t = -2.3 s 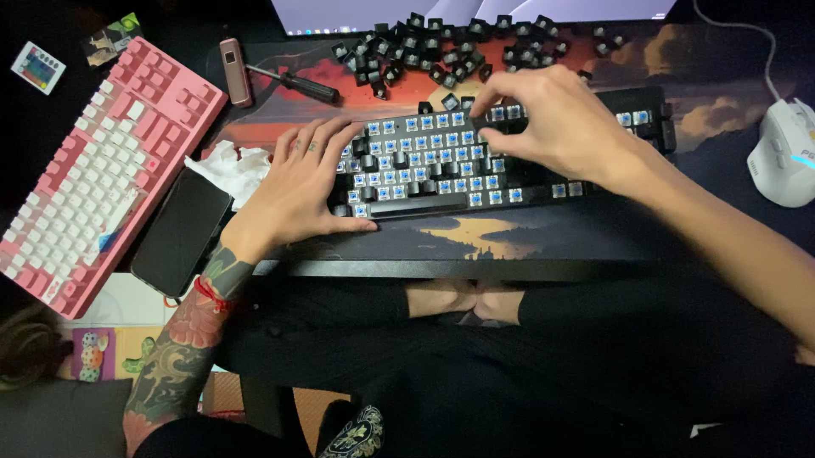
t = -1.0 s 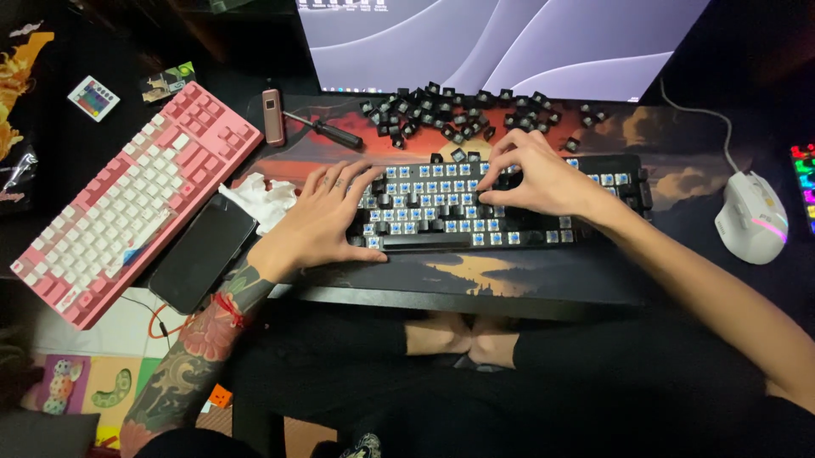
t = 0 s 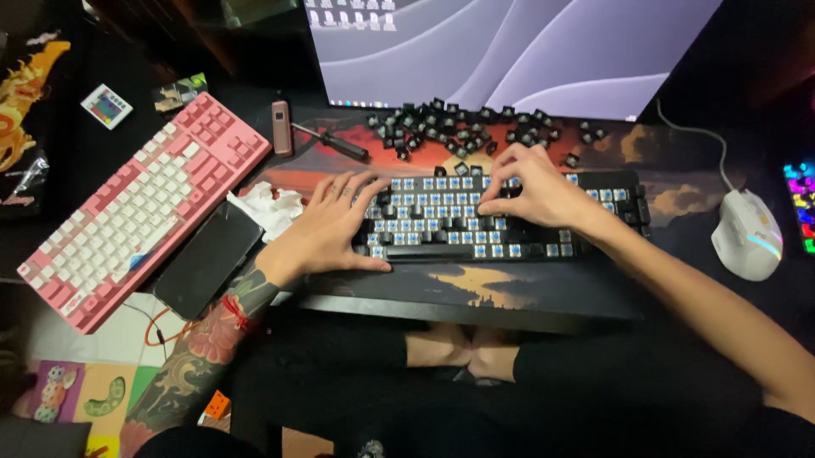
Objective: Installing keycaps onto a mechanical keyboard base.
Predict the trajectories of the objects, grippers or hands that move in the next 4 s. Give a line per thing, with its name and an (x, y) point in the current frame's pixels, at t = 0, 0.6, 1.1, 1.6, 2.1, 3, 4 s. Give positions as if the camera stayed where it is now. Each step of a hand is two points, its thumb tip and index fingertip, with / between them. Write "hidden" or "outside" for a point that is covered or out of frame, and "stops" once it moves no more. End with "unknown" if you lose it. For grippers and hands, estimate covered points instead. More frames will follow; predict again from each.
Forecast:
right hand: (483, 216)/(485, 204) (484, 216)/(488, 205) (517, 164)/(526, 159) (509, 172)/(512, 169) (497, 177)/(501, 174) (483, 182)/(492, 178) (491, 169)/(487, 133)

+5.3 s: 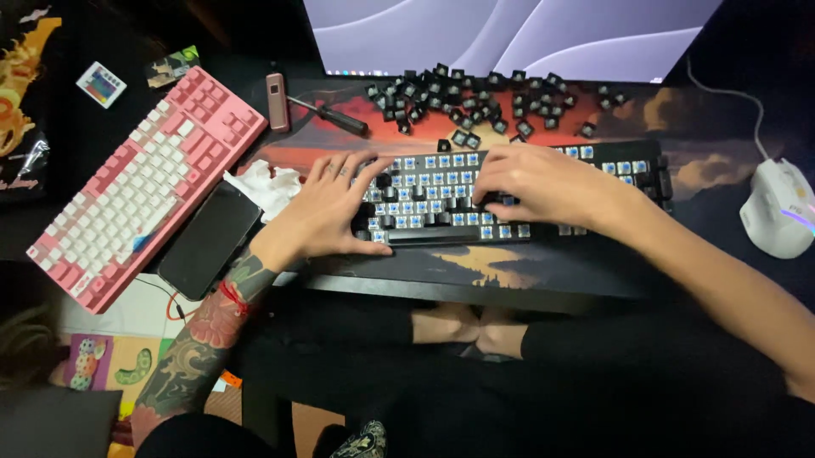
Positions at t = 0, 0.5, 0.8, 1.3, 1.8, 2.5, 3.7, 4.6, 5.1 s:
crumpled white tissue: (267, 187) (267, 187) (267, 187) (267, 187) (267, 187) (267, 187) (267, 187) (296, 170) (398, 140)
black keycap: hidden hidden hidden hidden hidden (521, 139) (490, 111) (637, 179) (679, 226)
left hand: (385, 258)/(388, 162) (386, 257)/(386, 162) (385, 257)/(386, 163) (386, 257)/(387, 162) (386, 257)/(386, 160) (408, 224)/(417, 188) (482, 453)/(567, 407) (282, 185)/(278, 153) (380, 147)/(381, 135)
right hand: (493, 207)/(487, 198) (484, 206)/(493, 205) (482, 209)/(494, 205) (484, 211)/(499, 208) (483, 212)/(495, 206) (530, 129)/(547, 125) (515, 135)/(483, 93) (630, 186)/(644, 174) (675, 232)/(695, 226)

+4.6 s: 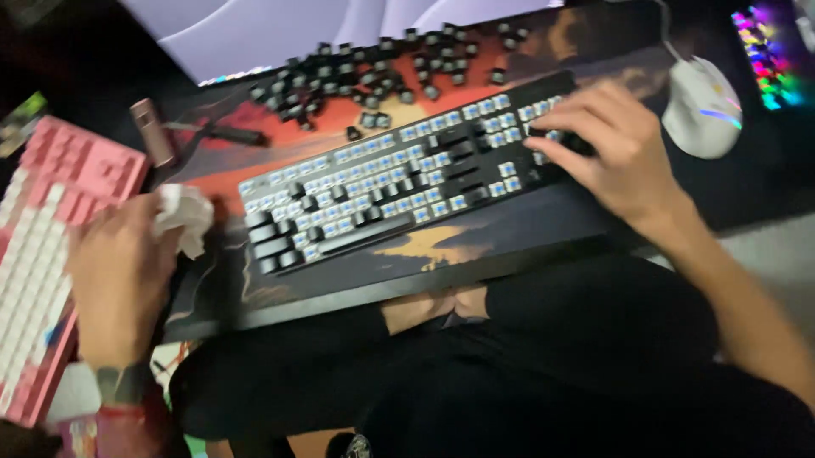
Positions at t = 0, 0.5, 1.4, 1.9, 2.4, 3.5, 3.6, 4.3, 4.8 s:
crumpled white tissue: (186, 215) (273, 161) (363, 211) (338, 226) (298, 206) (161, 211) stops
black keycap: (537, 132) (595, 162) (564, 157) hidden hidden hidden hidden hidden hidden
black keycap: hidden hidden hidden hidden hidden (381, 69) (380, 80) (428, 209) (433, 207)
left hand: (175, 236)/(156, 204) (257, 173)/(253, 160) (358, 214)/(372, 193) (342, 214)/(345, 198) (286, 194)/(296, 179) (313, 264)/(252, 158) (323, 282)/(270, 161) (316, 263)/(288, 155) (317, 264)/(294, 158)
right hand: (534, 140)/(542, 125) (592, 170)/(608, 160) (566, 167)/(575, 163) (355, 207)/(365, 190) (357, 157)/(330, 129) (400, 80)/(363, 51) (398, 91)/(358, 61) (449, 223)/(430, 214) (440, 217)/(436, 209)

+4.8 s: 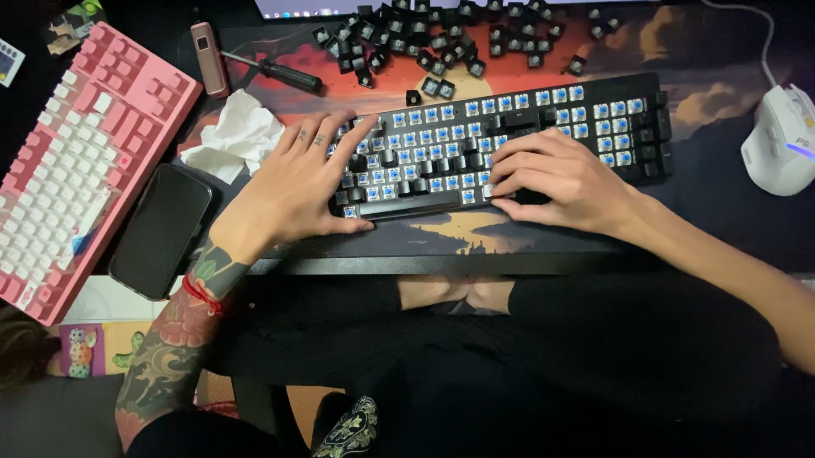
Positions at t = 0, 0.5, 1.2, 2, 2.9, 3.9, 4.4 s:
black keycap: (497, 191) (501, 197) (510, 198) stops
right hand: (502, 202)/(501, 194) (501, 200)/(507, 195) (518, 200)/(520, 192) (510, 208)/(519, 193) (479, 77)/(488, 53) (463, 88)/(442, 66) (473, 122)/(454, 82)

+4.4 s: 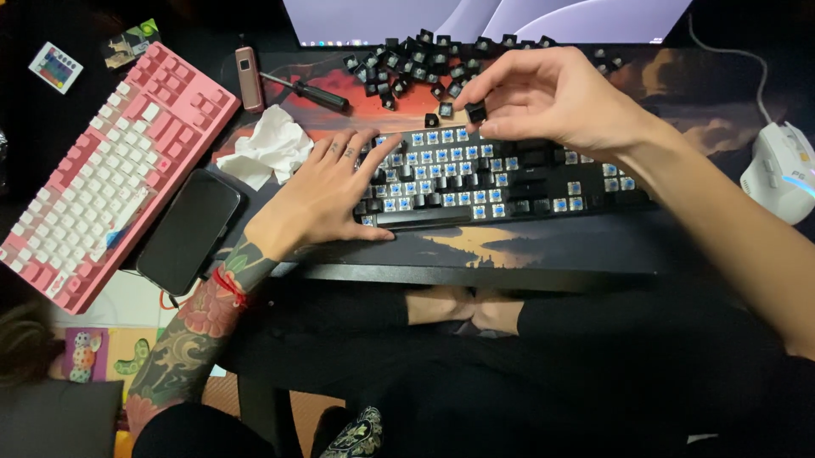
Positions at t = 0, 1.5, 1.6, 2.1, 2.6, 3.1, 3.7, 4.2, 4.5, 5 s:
black keycap: (476, 112) (482, 198) (481, 198) (481, 197) hidden hidden hidden hidden hidden hidden
black keycap: (432, 120) (432, 120) (432, 120) (432, 120) (432, 120) (426, 119) (465, 85) (489, 93) (488, 98) (474, 137)
right hand: (491, 136)/(475, 101) (486, 201)/(490, 199) (487, 204)/(488, 202) (481, 210)/(490, 204) (450, 153)/(450, 137) (418, 125)/(425, 121) (471, 103)/(482, 47) (495, 119)/(483, 56) (505, 117)/(478, 84) (489, 148)/(474, 135)

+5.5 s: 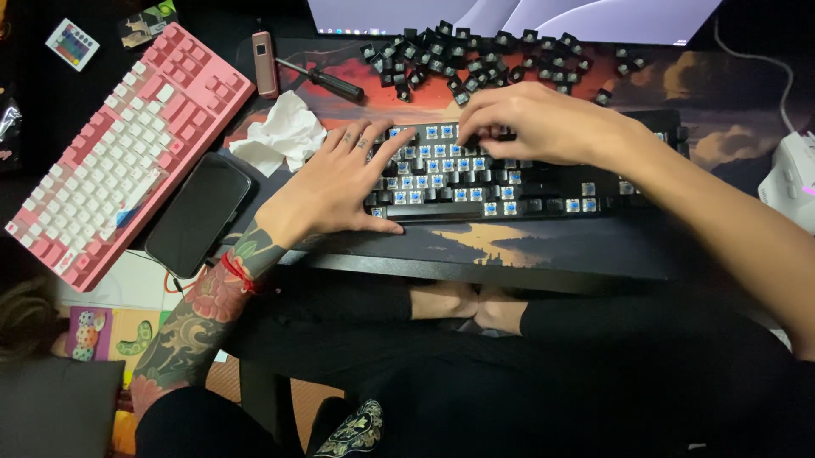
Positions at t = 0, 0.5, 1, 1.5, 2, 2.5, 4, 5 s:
right hand: (493, 147)/(468, 137) (478, 153)/(455, 149) (477, 144)/(454, 146) (478, 151)/(455, 153) (472, 153)/(456, 147) (474, 151)/(454, 146) (472, 149)/(447, 138) (454, 94)/(437, 64)

